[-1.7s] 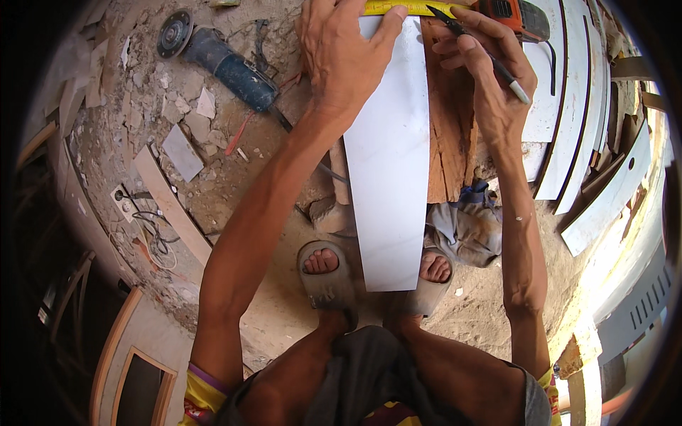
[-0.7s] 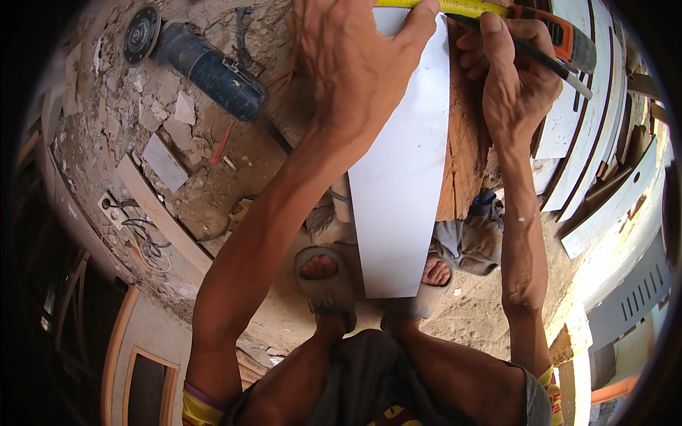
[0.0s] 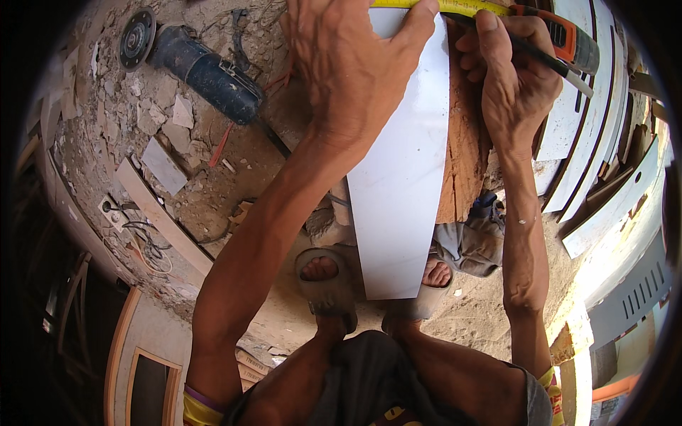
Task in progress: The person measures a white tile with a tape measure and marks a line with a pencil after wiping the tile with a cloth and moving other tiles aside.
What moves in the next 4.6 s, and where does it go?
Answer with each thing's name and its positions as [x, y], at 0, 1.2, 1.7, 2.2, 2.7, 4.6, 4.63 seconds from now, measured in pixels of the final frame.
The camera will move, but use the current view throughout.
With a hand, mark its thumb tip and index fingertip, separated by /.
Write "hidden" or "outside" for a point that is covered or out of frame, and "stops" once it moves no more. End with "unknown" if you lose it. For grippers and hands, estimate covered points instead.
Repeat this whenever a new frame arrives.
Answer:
long white tile: [399, 149] [399, 149] [399, 149] [394, 120] [411, 60] [420, 200] [420, 200]
orange and black tape measure: [561, 40] [553, 28] [576, 71] [588, 175] [561, 197] [523, 232] [523, 231]
black pencil with white end: [527, 49] [594, 114] [621, 124] [614, 216] [597, 228] [549, 239] [549, 238]
left hand: [420, 4]/outside [423, 1]/outside [359, 147]/[334, 133] [379, 266]/[367, 270] [380, 179]/[361, 177] [380, 214]/[394, 204] [383, 214]/[399, 204]
right hand: [483, 22]/[482, 29] [582, 57]/[592, 41] [563, 85]/[591, 53] [570, 184]/[607, 167] [543, 206]/[580, 181] [526, 225]/[540, 211] [526, 224]/[540, 211]

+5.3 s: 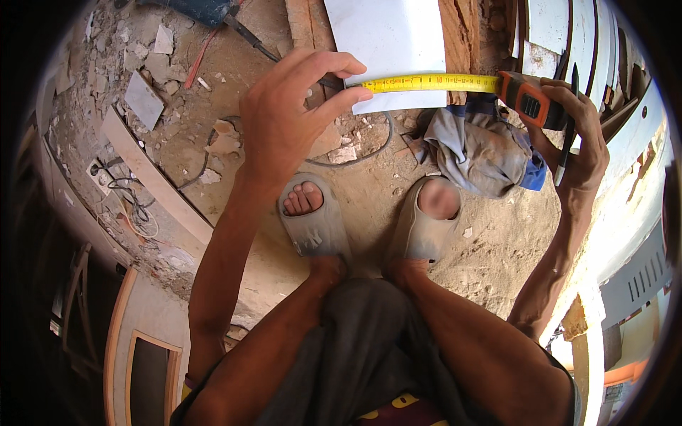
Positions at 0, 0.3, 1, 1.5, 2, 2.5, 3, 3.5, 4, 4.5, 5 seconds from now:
orange and black tape measure: [531, 101] [536, 97] [534, 90] [526, 99] [510, 101] [510, 104] [507, 104] [489, 97] [495, 108] [520, 117] [550, 78]
black pencil with white end: [570, 126] [576, 121] [574, 115] [560, 126] [539, 143] [486, 144] [500, 139] [507, 136] [512, 126] [556, 120] [589, 82]
left hand: [352, 90]/[353, 65] [354, 82]/[352, 68] [354, 88]/[405, 77] [358, 87]/[420, 80] [346, 89]/[412, 77] [362, 88]/[422, 82] [373, 88]/[423, 84] [370, 97]/[412, 91] [374, 94]/[408, 88] [366, 54]/[394, 48] [363, 44]/[379, 35]
right hand: [535, 121]/[549, 85] [544, 115]/[553, 80] [537, 109]/[551, 72] [521, 122]/[535, 87] [508, 125]/[528, 102] [457, 115]/[473, 98] [464, 110]/[472, 101] [477, 104]/[483, 98] [484, 108]/[514, 79] [529, 106]/[541, 66] [562, 87]/[557, 41]

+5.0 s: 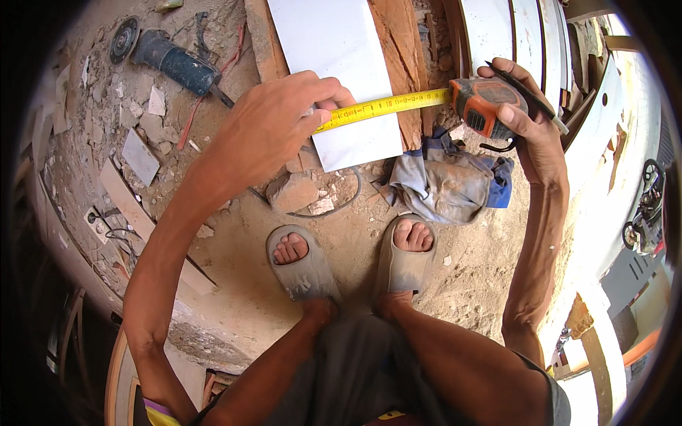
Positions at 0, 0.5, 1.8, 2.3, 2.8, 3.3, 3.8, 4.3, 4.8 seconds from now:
orange and black tape measure: [487, 106] [475, 64] [466, 50] [473, 55] [472, 81] [464, 90] [466, 84] stops
black pencil with white end: [527, 96] [526, 70] [532, 69] [538, 75] [521, 104] [492, 127] [445, 125] [446, 109] [444, 105]
left hand: [322, 112]/[336, 100] [305, 65]/[313, 60] [327, 88]/[374, 79] [329, 88]/[374, 79] [331, 90]/[377, 81] [330, 95]/[377, 85] [332, 95]/[380, 85] [331, 94]/[378, 82] [330, 95]/[374, 81]
right hand: [499, 111]/[496, 65] [492, 54]/[492, 40] [494, 54]/[500, 38] [503, 83]/[510, 40] [480, 116]/[502, 60] [463, 121]/[492, 86] [400, 108]/[415, 95] [408, 87]/[415, 94] [403, 85]/[414, 91]

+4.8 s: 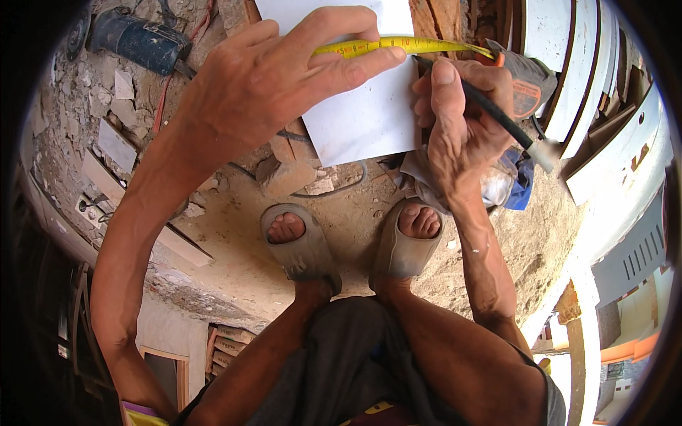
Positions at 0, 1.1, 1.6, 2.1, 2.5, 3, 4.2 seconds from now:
orange and black tape measure: [522, 82] [501, 81] [452, 186] [354, 205] stops
black pencil with white end: [487, 104] [519, 113] [490, 212] [383, 241] [409, 263] [430, 216] [422, 168]
long beige tile: [119, 197] [119, 197] [119, 197] [119, 197] [119, 197] [143, 203] outside
left hand: [331, 70]/[395, 57] [320, 68]/[382, 53] [120, 198]/[132, 146] [252, 199]/[264, 164] [200, 171]/[204, 152] [166, 203]/[141, 219] outside/[167, 14]
right hand: [436, 67]/[447, 75] [456, 101]/[524, 51] [426, 218]/[465, 163] [363, 225]/[357, 207] [359, 241]/[357, 217] [399, 193]/[398, 175] [372, 164]/[435, 123]

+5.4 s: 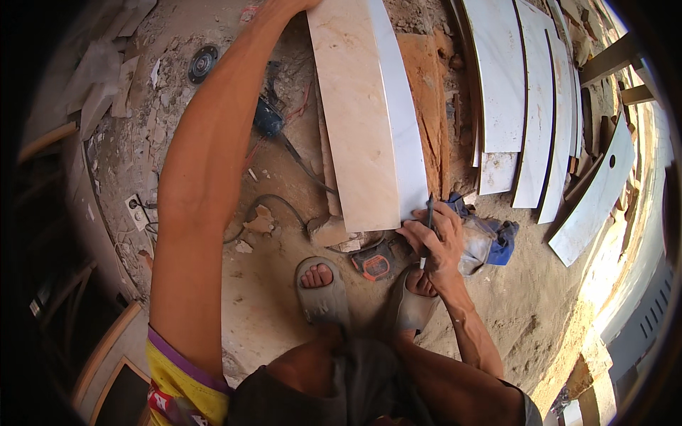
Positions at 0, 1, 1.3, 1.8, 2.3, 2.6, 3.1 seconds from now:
black pencil with white end: [427, 229] [446, 234] stops
long beige tile: [355, 106] [384, 132] [378, 142] [385, 151] [386, 120] [382, 89] [379, 83]
right hand: [406, 234]/[409, 222] [431, 240]/[427, 223] [434, 242]/[431, 223] [434, 241]/[433, 224] [433, 243]/[430, 225] stops

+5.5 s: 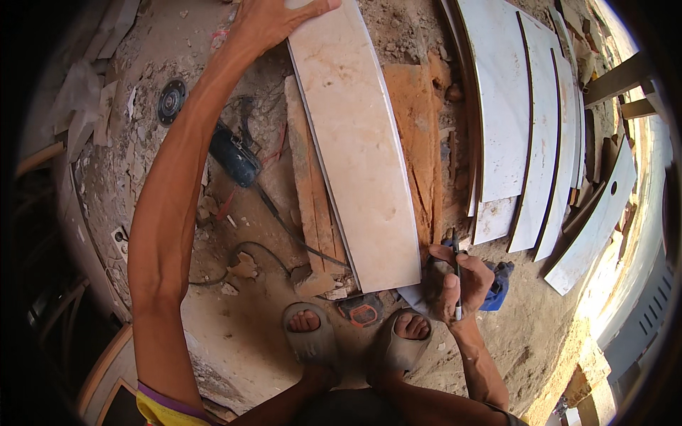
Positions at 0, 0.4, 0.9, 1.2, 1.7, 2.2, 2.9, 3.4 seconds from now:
black pencil with white end: [456, 277] [450, 49] hidden hidden hidden [431, 46] [444, 168] [450, 258]
long beige tile: [353, 138] [359, 137] [354, 136] [357, 137] [356, 139] [360, 145] [369, 188] [374, 198]
left hand: [332, 4]/outside [358, 178]/[360, 95] [349, 186]/[357, 97] [351, 190]/[357, 99] [352, 187]/[356, 98] [353, 184]/[359, 98] [346, 182]/[344, 95] [351, 187]/[351, 97]
right hand: [448, 275]/[454, 261] [446, 48]/[442, 40] outside outside outside [398, 29]/[399, 34] [426, 166]/[429, 160] [441, 262]/[442, 250]

